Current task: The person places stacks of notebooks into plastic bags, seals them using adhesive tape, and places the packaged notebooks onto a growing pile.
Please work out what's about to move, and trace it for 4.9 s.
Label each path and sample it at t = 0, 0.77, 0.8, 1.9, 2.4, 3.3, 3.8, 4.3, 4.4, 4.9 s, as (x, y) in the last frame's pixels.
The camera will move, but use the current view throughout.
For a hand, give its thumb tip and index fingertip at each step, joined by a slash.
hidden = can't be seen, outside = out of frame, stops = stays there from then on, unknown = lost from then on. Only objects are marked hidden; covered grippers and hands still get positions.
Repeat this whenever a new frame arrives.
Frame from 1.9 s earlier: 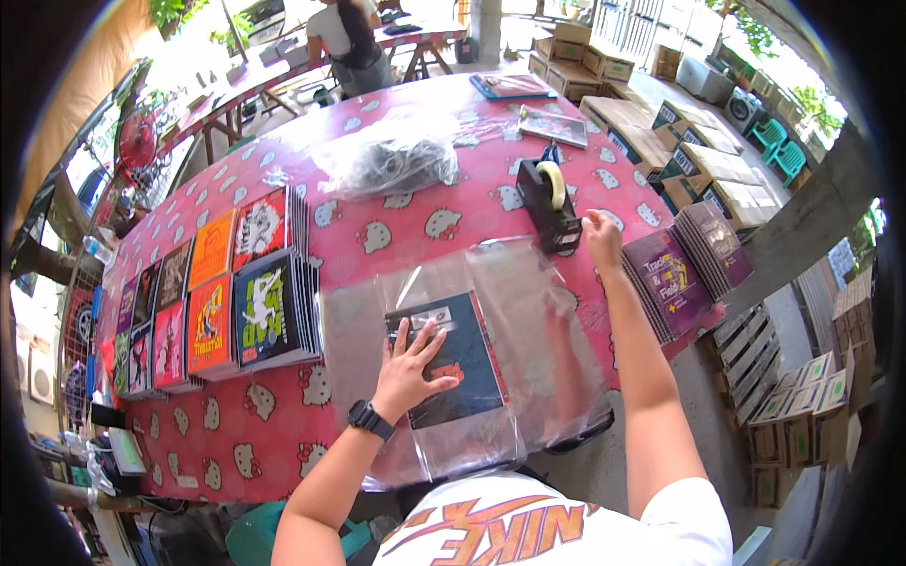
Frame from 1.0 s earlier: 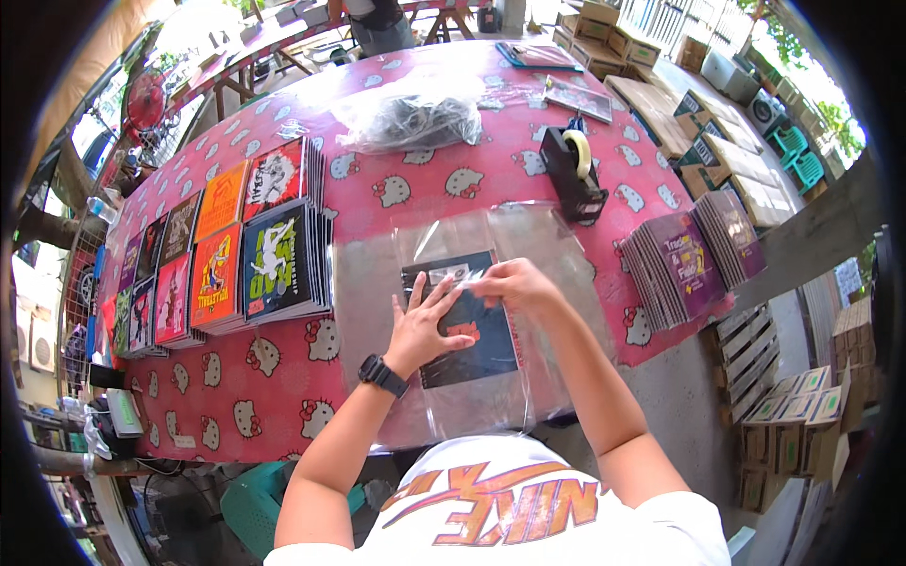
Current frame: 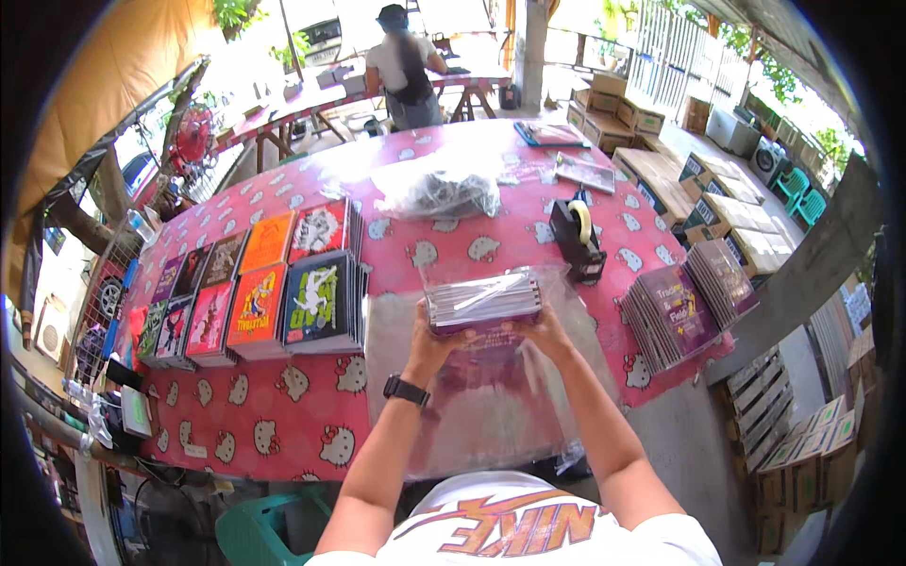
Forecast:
plastic-wrapped stack of notebooks: (483, 311) (477, 350) (477, 351) (460, 350) (477, 352) (491, 342) (474, 361) (472, 346) (476, 344) (474, 356)
left hand: (471, 338)/(439, 301) (442, 352)/(436, 343) (439, 357)/(435, 347) (438, 391)/(427, 336) (451, 402)/(460, 353) (448, 394)/(471, 354) (444, 401)/(471, 356) (454, 366)/(443, 322) (459, 364)/(428, 298) (461, 362)/(462, 319)
right hand: (502, 330)/(514, 287) (518, 275)/(521, 266) (522, 259)/(525, 252) (503, 396)/(464, 356) (501, 297)/(497, 315) (579, 277)/(580, 284) (482, 339)/(509, 318) (504, 295)/(510, 277) (501, 291)/(502, 289) (488, 364)/(479, 318)

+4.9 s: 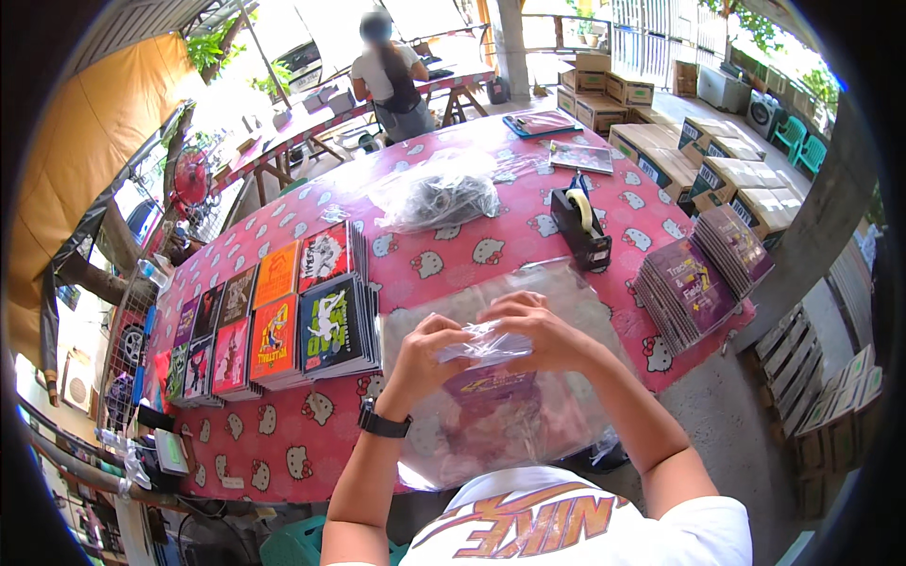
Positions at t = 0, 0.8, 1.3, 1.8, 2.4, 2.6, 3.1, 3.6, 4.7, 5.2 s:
left hand: (476, 368)/(472, 326) (471, 366)/(474, 338) (458, 339)/(459, 313) (473, 333)/(469, 309) (468, 343)/(467, 318) (473, 366)/(468, 345) (472, 354)/(459, 332) (468, 331)/(454, 318) (465, 367)/(472, 349) (472, 350)/(465, 331)
right hand: (503, 368)/(489, 323) (481, 379)/(471, 361) (480, 325)/(470, 308) (469, 301)/(471, 295) (506, 352)/(489, 320) (502, 363)/(498, 341) (494, 351)/(507, 339) (470, 313)/(481, 316) (518, 360)/(505, 338) (508, 348)/(511, 340)

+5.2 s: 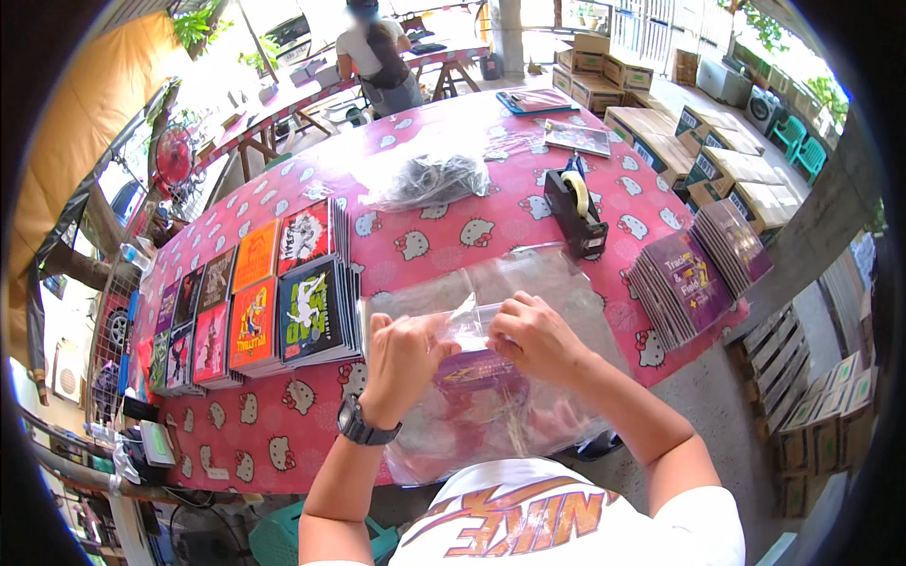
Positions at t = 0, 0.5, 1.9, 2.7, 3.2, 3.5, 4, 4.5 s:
plastic-wrapped stack of notebooks: (474, 350) (469, 344) (471, 339) (467, 338) (469, 336) (475, 333) (467, 336) (494, 333)
left hand: (454, 345)/(446, 325) (450, 315)/(441, 315) (504, 370)/(495, 314) (494, 376)/(494, 316) (495, 372)/(493, 314) (498, 371)/(493, 312) (487, 341)/(502, 268) (443, 372)/(425, 301)
right hand: (492, 343)/(496, 335) (464, 285)/(463, 287) (594, 214)/(601, 223) (594, 249)/(594, 254) (479, 262)/(491, 269) (457, 303)/(476, 312) (552, 331)/(555, 334) (521, 336)/(521, 303)

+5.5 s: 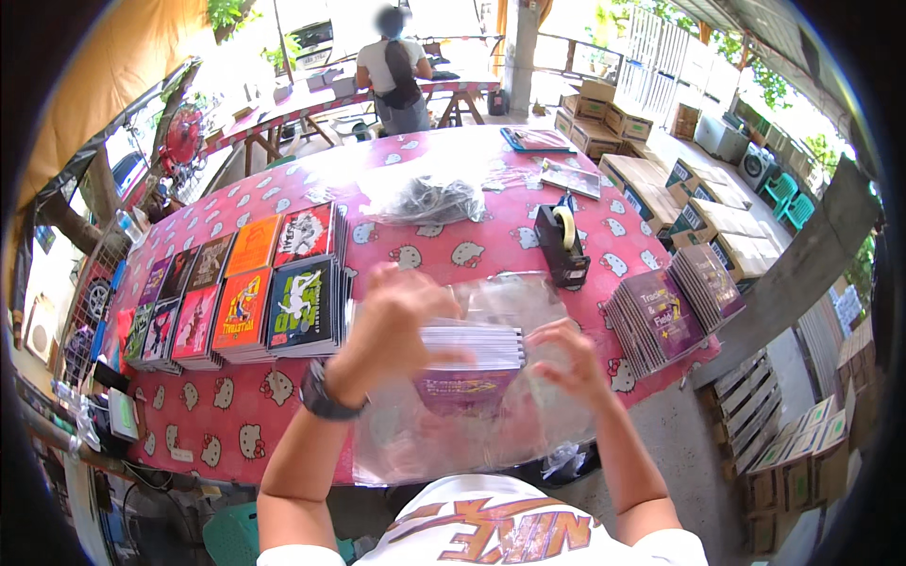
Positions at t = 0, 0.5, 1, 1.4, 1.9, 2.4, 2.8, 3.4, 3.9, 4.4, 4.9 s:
plastic-wrapped stack of notebooks: (470, 362) (454, 365) (459, 368) (472, 356) (478, 359) (464, 376) (460, 369) (454, 367) (461, 369) (457, 368) (449, 352)
left hand: (452, 315)/(443, 307) (424, 381)/(414, 358) (435, 412)/(444, 353) (444, 424)/(458, 363) (442, 418)/(459, 362) (435, 428)/(457, 370) (460, 368)/(463, 343) (430, 335)/(431, 311) (438, 384)/(450, 357) (447, 353)/(448, 327) (447, 310)/(443, 306)
right hand: (527, 369)/(531, 335) (491, 401)/(480, 363) (492, 415)/(450, 369) (555, 244)/(555, 241) (574, 276)/(572, 285) (455, 346)/(483, 334) (465, 362)/(467, 343) (475, 333)/(477, 325) (478, 384)/(469, 359) (480, 370)/(469, 355) (460, 311)/(466, 307)

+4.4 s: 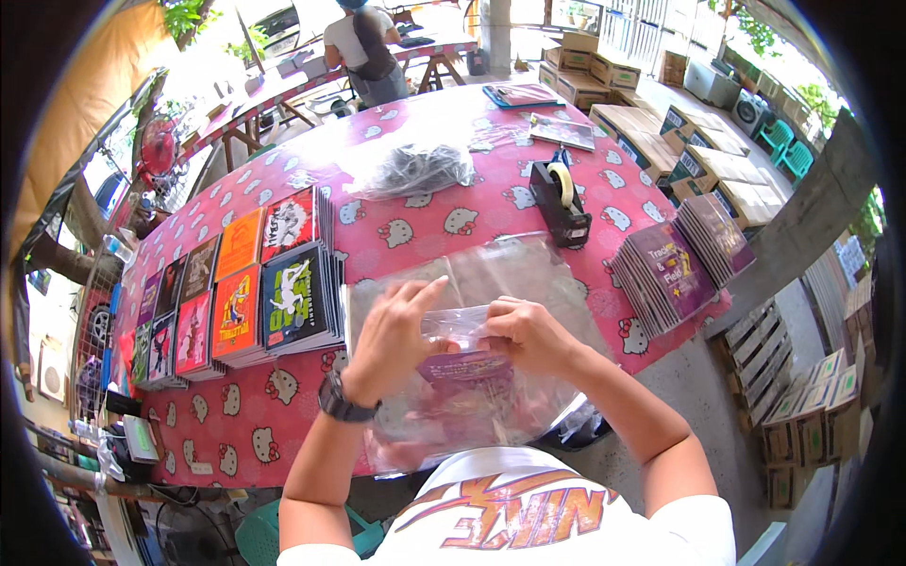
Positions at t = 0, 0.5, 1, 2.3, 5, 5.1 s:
plastic-wrapped stack of notebooks: (464, 348) (454, 330) (456, 327) (455, 329) hidden hidden
left hand: (452, 332)/(450, 304) (447, 285)/(443, 281) (454, 381)/(430, 353) (458, 380)/(409, 354) unknown
right hand: (489, 347)/(475, 333) (462, 284)/(468, 279) (468, 369)/(481, 355) (473, 344)/(478, 340) (473, 263)/(466, 250) (387, 337)/(377, 320)

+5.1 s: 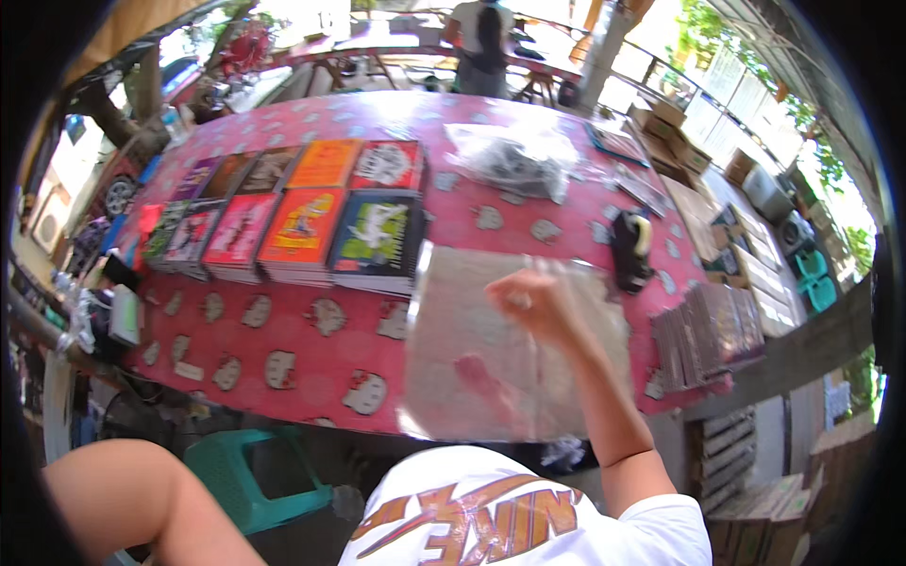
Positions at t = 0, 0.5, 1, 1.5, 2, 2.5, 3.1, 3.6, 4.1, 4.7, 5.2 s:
navy and green badminton notebook: (375, 232) (298, 326) (260, 349) (276, 345) (227, 318) hidden hidden hidden hidden hidden hidden
red and white baseball notebook: (386, 164) (386, 164) (382, 165) (258, 340) (190, 366) (175, 359) hidden hidden hidden hidden hidden
red-orange volleyball notebook: (302, 226) (302, 226) (302, 226) (322, 230) (232, 359) (217, 344) hidden hidden hidden hidden hidden
light orange gymnastics notebook: (324, 163) (324, 163) (324, 163) (324, 163) (330, 164) (205, 278) (197, 336) (164, 337) hidden hidden hidden
pink tennis notebook: (239, 229) (239, 229) (239, 229) (239, 229) (239, 229) (239, 229) (213, 342) (176, 337) hidden hidden hidden
black jiu-jitsu notebook: (270, 170) (270, 170) (270, 170) (270, 170) (270, 170) (270, 170) (270, 170) (187, 271) (164, 339) hidden hidden
white and navy kendo notebook: (193, 231) (193, 231) (193, 231) (193, 231) (193, 231) (193, 231) (193, 231) (193, 231) (164, 336) (165, 350) (177, 374)
black and red basketball notebook: (228, 175) (228, 175) (228, 175) (228, 175) (228, 175) (228, 175) (228, 175) (228, 175) (228, 175) (167, 288) (172, 346)
green soccer notebook: (163, 231) (163, 231) (163, 231) (163, 231) (163, 231) (163, 231) (163, 231) (163, 231) (163, 231) (163, 231) (145, 262)
left hand: (133, 514)/(81, 367) (271, 350)/(297, 349) (253, 365)/(261, 355) (249, 353)/(253, 346) (207, 352)/(213, 346) (179, 324)/(200, 325) (202, 351)/(205, 342) (158, 340)/(182, 334) (164, 357)/(181, 355) (154, 350)/(167, 345) (159, 355)/(172, 350)
right hand: (490, 303)/(485, 285) (316, 369)/(304, 360) (377, 189)/(381, 181) (311, 279)/(303, 245) (314, 183)/(323, 166) (216, 282)/(224, 264) (249, 209)/(251, 189) (188, 277)/(199, 268) (171, 315)/(170, 303) (187, 296)/(185, 290) (160, 278)/(153, 273)

